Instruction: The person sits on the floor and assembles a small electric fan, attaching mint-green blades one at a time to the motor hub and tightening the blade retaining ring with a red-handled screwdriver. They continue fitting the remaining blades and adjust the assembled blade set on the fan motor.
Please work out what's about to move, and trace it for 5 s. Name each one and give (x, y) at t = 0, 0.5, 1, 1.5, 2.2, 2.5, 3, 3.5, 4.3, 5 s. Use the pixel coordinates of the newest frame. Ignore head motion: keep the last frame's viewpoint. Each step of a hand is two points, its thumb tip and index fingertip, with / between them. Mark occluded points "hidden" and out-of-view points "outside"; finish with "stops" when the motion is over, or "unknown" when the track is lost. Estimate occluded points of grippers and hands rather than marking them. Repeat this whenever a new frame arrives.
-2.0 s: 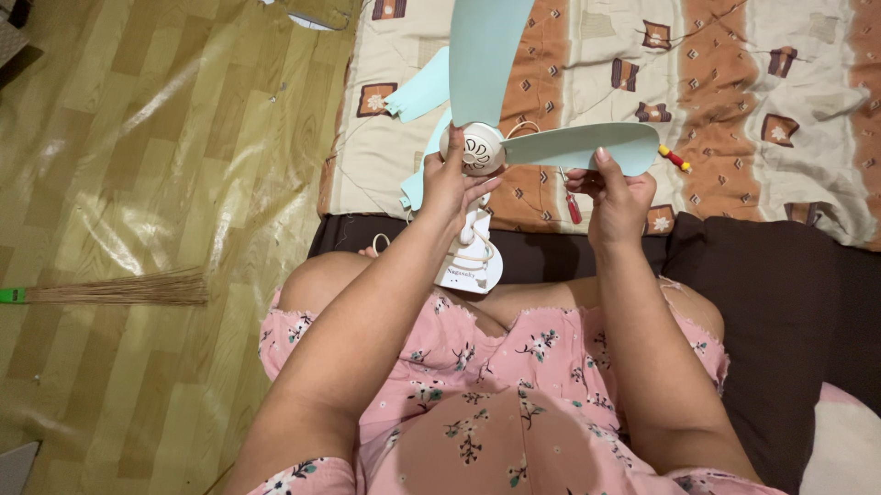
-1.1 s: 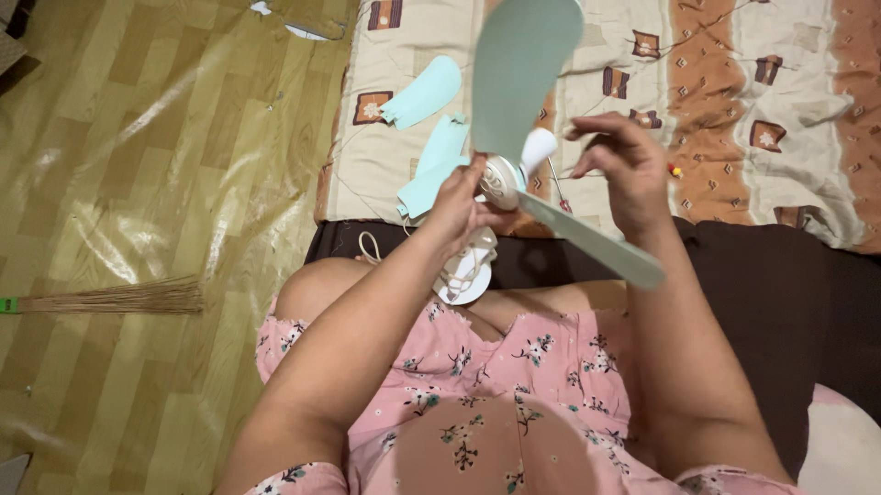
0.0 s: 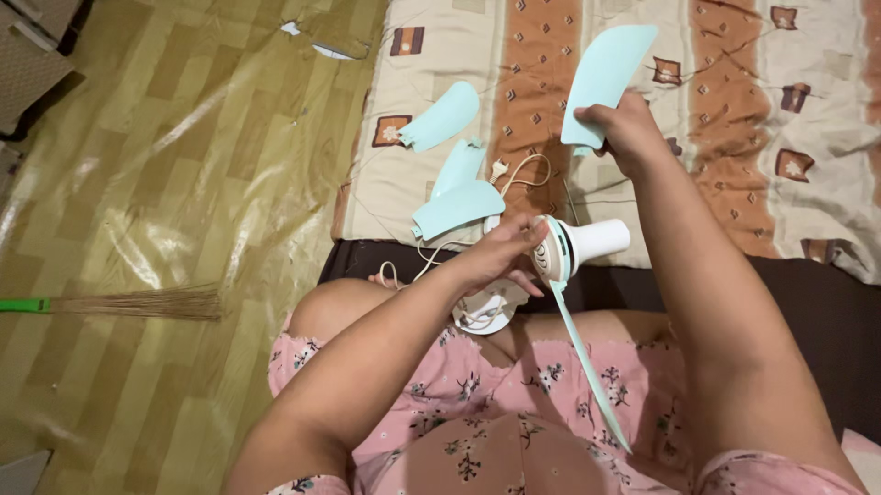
white fan motor with base and cord: (567, 247) (553, 230) (550, 221) (551, 222) (541, 230) (540, 233) (538, 225) (521, 209) (532, 210) (526, 259)
mint-green fan blade: (592, 371) (594, 347) (591, 333) (587, 331) (610, 315) (608, 311) (610, 304) (614, 260) (547, 292) (431, 323)
mint-green fan blade: (606, 83) (577, 137) stops
mint-green fan blade: (460, 165) (460, 165) (452, 185) (576, 75) (662, 142) (643, 150) (634, 167) (563, 110) (512, 112) (512, 168)
left hand: (542, 226)/(554, 229) (527, 205)/(539, 218) (521, 199)/(533, 211) (525, 201)/(540, 206) (531, 200)/(528, 210) (531, 202)/(527, 207) (525, 199)/(520, 202) (501, 182)/(511, 188) (489, 189)/(519, 201) (510, 208)/(535, 236)
right hand: (583, 108)/(584, 103) (490, 162)/(485, 148) (480, 181)/(455, 169) (551, 124)/(572, 73) (600, 179)/(581, 136) (582, 183)/(562, 145) (579, 187)/(566, 150) (687, 151)/(613, 136) (631, 203)/(615, 205) (600, 228)/(593, 225)

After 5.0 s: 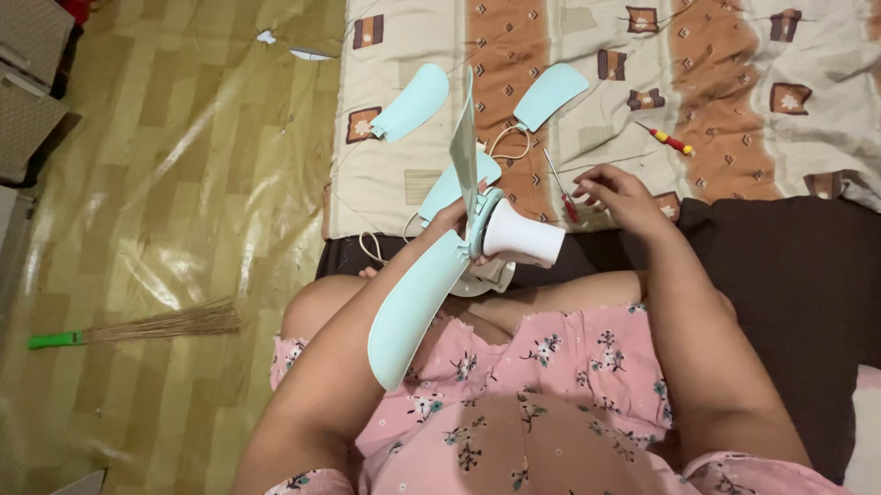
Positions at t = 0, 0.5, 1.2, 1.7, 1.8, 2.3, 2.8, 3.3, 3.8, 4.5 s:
white fan motor with base and cord: (504, 231) (502, 230) (475, 205) (484, 211) (489, 211) (527, 223) (529, 221) (534, 223) (530, 227) (544, 228)
mint-green fan blade: (416, 308) (410, 305) (384, 286) (404, 297) (415, 299) (462, 339) hidden hidden hidden (489, 297)
mint-green fan blade: (549, 96) (549, 96) (549, 96) (549, 96) (549, 96) (549, 96) (549, 96) (549, 96) (549, 96) (646, 64)
mint-green fan blade: (465, 140) (464, 145) (397, 115) (402, 157) (409, 171) (477, 283) (482, 309) (485, 323) (481, 329) (511, 336)
left hand: (479, 181)/(511, 206) (479, 177)/(516, 207) (443, 166)/(492, 193) (463, 163)/(503, 177) (473, 165)/(511, 173) (493, 192)/(519, 205) (494, 192)/(523, 205) (496, 193)/(525, 185) (492, 201)/(518, 199) (503, 207)/(530, 211)
right hand: (585, 186)/(579, 184) (578, 205)/(582, 207) (613, 186)/(618, 186) (575, 194)/(576, 191) (568, 187)/(563, 185) (541, 245)/(546, 210) (547, 243)/(548, 210) (556, 245)/(553, 212) (560, 117)/(559, 125) (633, 88)/(609, 60)

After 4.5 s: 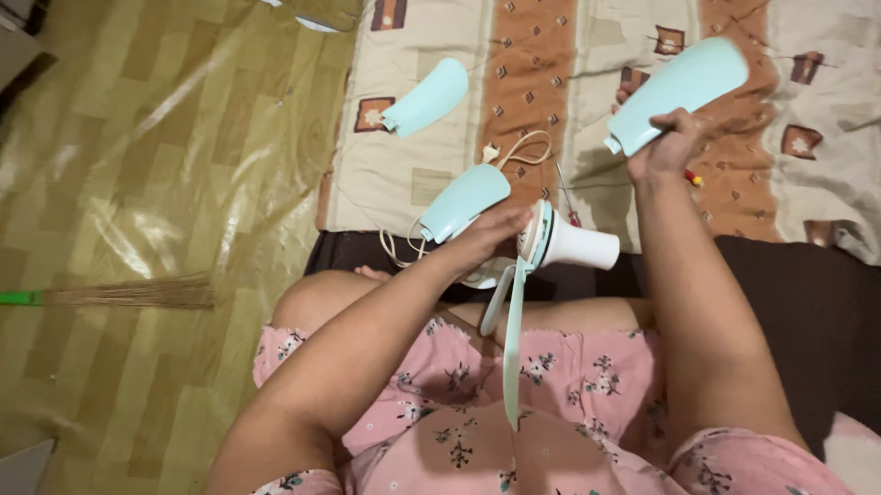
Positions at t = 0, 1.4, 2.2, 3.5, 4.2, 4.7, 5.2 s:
white fan motor with base and cord: (559, 241) (549, 244) (546, 243) (547, 224) (548, 213) (538, 210) (527, 200)
mint-green fan blade: (496, 302) (504, 300) (506, 288) hidden hidden hidden (492, 291)
mint-green fan blade: (677, 94) (654, 208) (632, 246) (542, 157) (539, 130) (513, 113) (487, 103)
mint-green fan blade: (513, 344) (548, 349) (554, 346) (485, 308) (491, 299) (477, 292) (467, 284)
left hand: (523, 215)/(545, 222) (543, 219)/(557, 222) (543, 217)/(554, 220) (515, 190)/(519, 203) (509, 186)/(525, 183) (503, 175)/(523, 177) (496, 175)/(514, 172)
right hand: (661, 115)/(641, 84) (627, 210)/(630, 147) (593, 266)/(612, 174) (557, 243)/(571, 206) (556, 226)/(569, 200) (546, 220)/(566, 200) (531, 244)/(539, 207)

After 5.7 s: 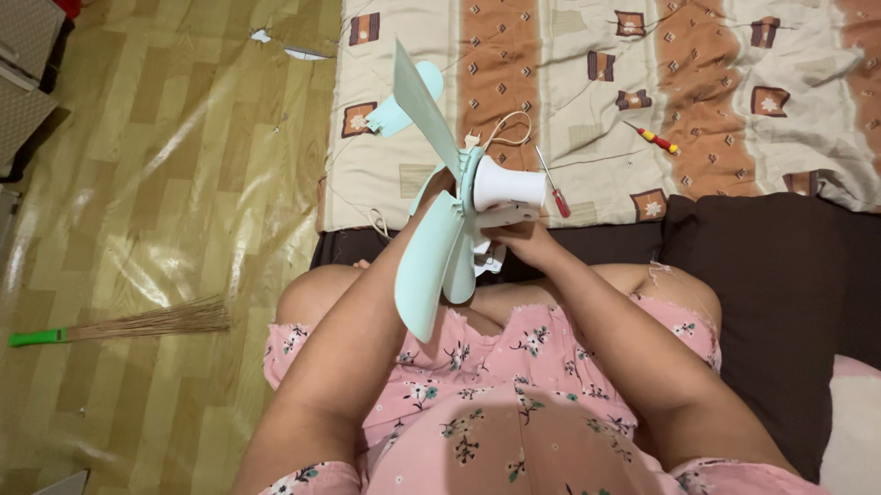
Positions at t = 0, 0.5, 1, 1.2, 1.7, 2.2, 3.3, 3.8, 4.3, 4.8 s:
white fan motor with base and cord: (491, 186) (480, 171) (466, 161) (468, 160) (484, 151) (507, 131) (507, 167) (522, 176) (526, 170) (541, 179)
mint-green fan blade: (461, 272) (457, 262) (442, 251) (438, 251) (451, 237) (465, 223) hidden hidden hidden hidden
mint-green fan blade: (424, 107) (400, 96) (386, 80) (395, 79) (413, 61) (442, 50) (428, 149) (449, 166) (438, 227) (460, 240)
mint-green fan blade: (425, 267) (420, 262) (406, 253) (409, 255) (431, 253) (439, 227) (439, 269) (447, 276) (463, 268) (474, 275)
mint-green fan blade: (424, 190) (424, 190) (424, 190) (424, 190) hidden hidden hidden hidden (733, 117) (780, 289)
left hand: (480, 157)/(503, 163) (455, 154)/(472, 155) (435, 148)/(447, 147) (426, 142)/(445, 155) (436, 127)/(458, 138) (465, 101)/(488, 109) (476, 150)/(490, 133) (485, 149)/(503, 138) (491, 141)/(515, 120) (508, 156)/(525, 123)
right hand: (488, 233)/(484, 219) (492, 228)/(487, 221) (500, 229)/(493, 218) (502, 231)/(494, 219) (516, 220)/(509, 210) (545, 185)/(541, 177) (467, 184)/(464, 165) (485, 180)/(476, 143) (811, 55)/(823, 53) (790, 249)/(795, 233)

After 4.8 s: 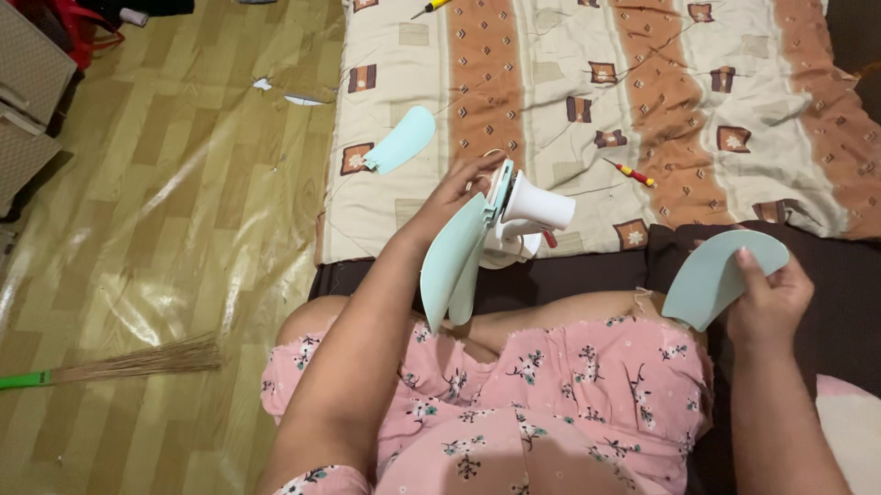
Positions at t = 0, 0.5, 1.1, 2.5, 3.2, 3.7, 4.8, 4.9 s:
white fan motor with base and cord: (520, 201) (508, 191) (527, 196) (519, 205) (497, 219) (516, 202) (529, 219) (533, 221)
mint-green fan blade: hidden hidden hidden (501, 163) (496, 149) (489, 142) (511, 128) (516, 127)
mint-green fan blade: (450, 257) (433, 238) (472, 284) (481, 288) (455, 300) (444, 300) (460, 303) (463, 304)
mint-green fan blade: (464, 289) (458, 281) hidden hidden hidden (428, 252) (442, 260) (445, 260)
mint-green fan blade: (401, 139) (401, 139) (401, 139) (401, 139) (401, 139) (401, 139) (667, 93) (677, 107)
mint-green fan blade: (721, 275) (717, 250) (646, 141) (560, 148) (535, 221) (513, 261) (514, 318) (521, 321)
left hand: (490, 181)/(504, 154) (500, 171)/(519, 179) (496, 185)/(519, 174) (505, 183)/(521, 163) (489, 198)/(508, 163) (474, 194)/(496, 161) (495, 214)/(514, 174) (502, 216)/(521, 176)
right hand: (737, 255)/(740, 242) (726, 239)/(685, 195) (687, 136)/(627, 94) (527, 174)/(538, 90) (541, 100)/(535, 95) (458, 129)/(449, 126) (734, 57)/(725, 28) (786, 72)/(720, 41)

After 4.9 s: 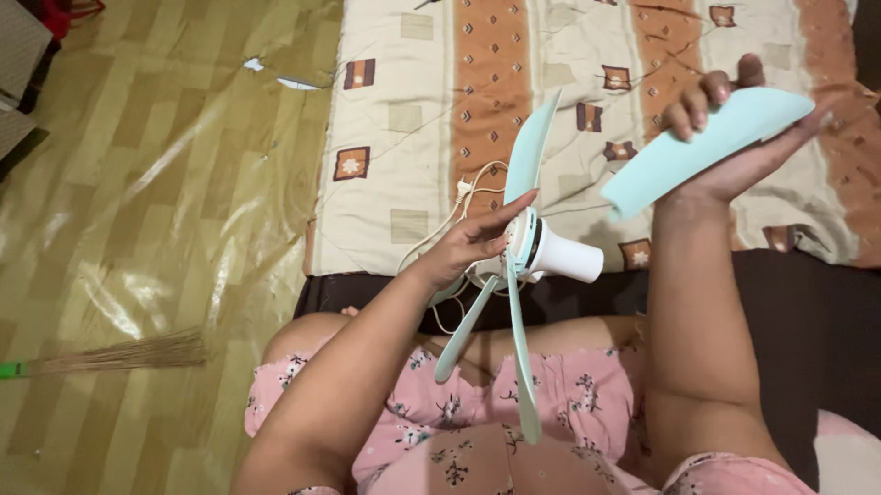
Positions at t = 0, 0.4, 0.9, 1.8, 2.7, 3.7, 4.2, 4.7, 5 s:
white fan motor with base and cord: (541, 249) (546, 255) (551, 263) (553, 264) (554, 267) (564, 282) stops
mint-green fan blade: (530, 148) (545, 156) (548, 163) (542, 166) (542, 170) (562, 175) (560, 178) (574, 180) (564, 168)
mint-green fan blade: (463, 331) (477, 345) (493, 351) (495, 358) (491, 362) (499, 361) (495, 357) (489, 342) (511, 347)
mint-green fan blade: (447, 289) (410, 288) stops
mint-green fan blade: (706, 147) (678, 183) (637, 180) (602, 161) (594, 150) (618, 174) (652, 178) (671, 208) (684, 225)
mint-green fan blade: (523, 355) (550, 376) (564, 378) (586, 374) (590, 372) (600, 402) (598, 403) (560, 408) (606, 409)
left hand: (509, 243)/(530, 199) (524, 257)/(546, 211) (529, 259)/(549, 219) (532, 258)/(548, 220) (532, 257)/(548, 226) (548, 276)/(565, 241) (546, 278)/(566, 238) (550, 297)/(568, 241) (565, 302)/(579, 231)
right hand: (818, 113)/(752, 74) (831, 146)/(704, 119) (798, 133)/(677, 112) (757, 78)/(635, 86) (728, 57)/(610, 75) (784, 136)/(650, 89) (641, 188)/(654, 106) (659, 219)/(667, 135) (665, 237)/(676, 143)

